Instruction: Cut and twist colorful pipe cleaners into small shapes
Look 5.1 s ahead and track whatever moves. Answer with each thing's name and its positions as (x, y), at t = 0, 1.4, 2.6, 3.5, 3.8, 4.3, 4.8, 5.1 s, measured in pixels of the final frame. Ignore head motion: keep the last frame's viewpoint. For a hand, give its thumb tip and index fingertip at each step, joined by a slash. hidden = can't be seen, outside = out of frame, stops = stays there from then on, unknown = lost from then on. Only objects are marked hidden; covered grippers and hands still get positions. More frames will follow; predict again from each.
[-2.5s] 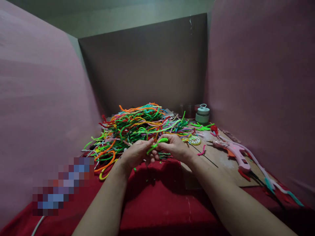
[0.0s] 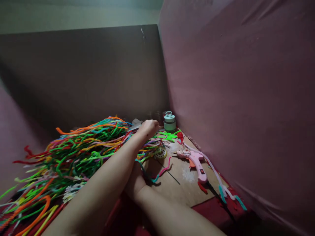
left hand: (161, 126)/(159, 127) (80, 172)/(86, 171) unknown
right hand: (110, 169)/(110, 174) (99, 212)/(99, 219) (96, 210)/(97, 206) (98, 206)/(100, 208) (100, 207)/(99, 211) (102, 202)/(102, 208) (103, 201)/(101, 209) (104, 200)/(102, 206)

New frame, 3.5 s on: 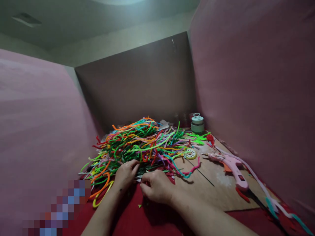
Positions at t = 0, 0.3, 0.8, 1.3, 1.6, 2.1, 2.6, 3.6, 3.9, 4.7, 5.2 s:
left hand: (139, 164)/(141, 166) (137, 162)/(139, 162) (122, 153)/(121, 149) (119, 143)/(121, 143) (117, 146)/(119, 143) (119, 134)/(120, 132) (136, 140)/(139, 133) (132, 141)/(134, 140) (128, 133)/(130, 133) (139, 142)/(141, 143) (148, 164)/(150, 165)
right hand: (143, 185)/(143, 188) (144, 186)/(143, 189) (145, 183)/(145, 188) (146, 183)/(144, 188) (146, 182)/(145, 187) (146, 183)/(145, 188) (146, 182)/(144, 186) (147, 181)/(145, 185) (146, 182)/(145, 185) (146, 182)/(146, 186) (152, 155)/(148, 159)

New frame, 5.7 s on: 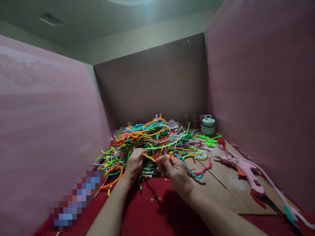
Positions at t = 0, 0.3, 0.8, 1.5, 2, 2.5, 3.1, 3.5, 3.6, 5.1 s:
yellow-orange pipe cleaner: (157, 161) (162, 154) (161, 149) (168, 146) (170, 147) (177, 151) (178, 150) (175, 152) (174, 153) (173, 154)
left hand: (144, 154)/(149, 153) (146, 153)/(150, 151) (144, 154)/(146, 150) (150, 157)/(151, 158) (154, 160)/(157, 158) (161, 164)/(163, 164) (159, 162)/(161, 166) (154, 159)/(156, 162) (144, 158)/(147, 162) (127, 210)/(125, 198)
right hand: (163, 156)/(156, 162) (178, 144)/(173, 150) (179, 144)/(178, 146) (186, 137)/(184, 137) (175, 143)/(173, 140) (162, 159)/(162, 161) (162, 161)/(163, 163) stops

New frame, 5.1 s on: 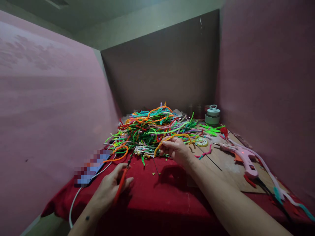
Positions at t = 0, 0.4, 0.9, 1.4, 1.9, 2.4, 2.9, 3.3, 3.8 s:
yellow-orange pipe cleaner: (173, 136) (173, 136) (174, 137) (175, 138) (175, 138) (176, 137) (173, 136) (174, 132) (176, 126)
red-handled scissors: (124, 177) (151, 167) (152, 165) (153, 165) (155, 164) (149, 160) (144, 144) (147, 144) (148, 142)
left hand: (132, 178)/(130, 169) (147, 174)/(150, 162) (147, 172)/(149, 161) (148, 170)/(150, 158) (148, 170)/(150, 158) (152, 161)/(149, 154) (159, 147)/(154, 138) (157, 149)/(152, 139) (157, 146)/(153, 135)
right hand: (163, 143)/(163, 144) (161, 142)/(161, 143) (161, 143)/(160, 144) (161, 144)/(161, 144) (161, 143)/(161, 144) (162, 142)/(161, 144) (161, 143)/(161, 145) (169, 134)/(168, 135) (172, 130)/(170, 132)

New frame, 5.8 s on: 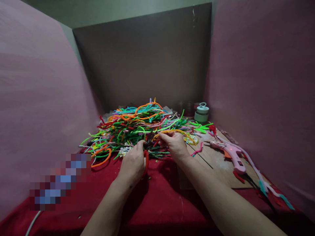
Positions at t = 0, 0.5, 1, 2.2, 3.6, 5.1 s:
yellow-orange pipe cleaner: (174, 130) (173, 132) (173, 133) (169, 134) (165, 134) (165, 131)
red-handled scissors: (147, 151) (148, 151) (149, 152) (147, 152) (131, 147) (148, 151)
left hand: (143, 152)/(145, 143) (146, 153)/(147, 146) (145, 155)/(148, 148) (150, 153)/(148, 144) (146, 150)/(147, 141) (144, 155)/(145, 144)

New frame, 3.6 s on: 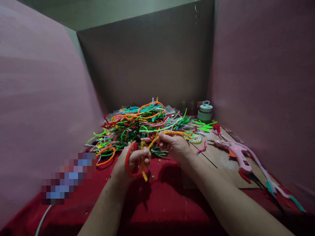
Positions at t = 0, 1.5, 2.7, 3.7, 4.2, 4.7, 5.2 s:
red-handled scissors: (134, 146) (151, 150) (144, 146) (138, 148) (134, 147) (144, 156) (152, 157)
left hand: (149, 149)/(150, 140) (147, 154)/(148, 142) (150, 147)/(146, 139) (149, 147)/(144, 143) (144, 142)/(142, 143) (158, 154)/(156, 150) (151, 159)/(153, 155)
right hand: (160, 135)/(159, 137) (166, 130)/(166, 135) (166, 131)/(164, 135) (167, 127)/(167, 127) (169, 126)/(172, 127) (164, 129)/(164, 130) (162, 131)/(165, 131)

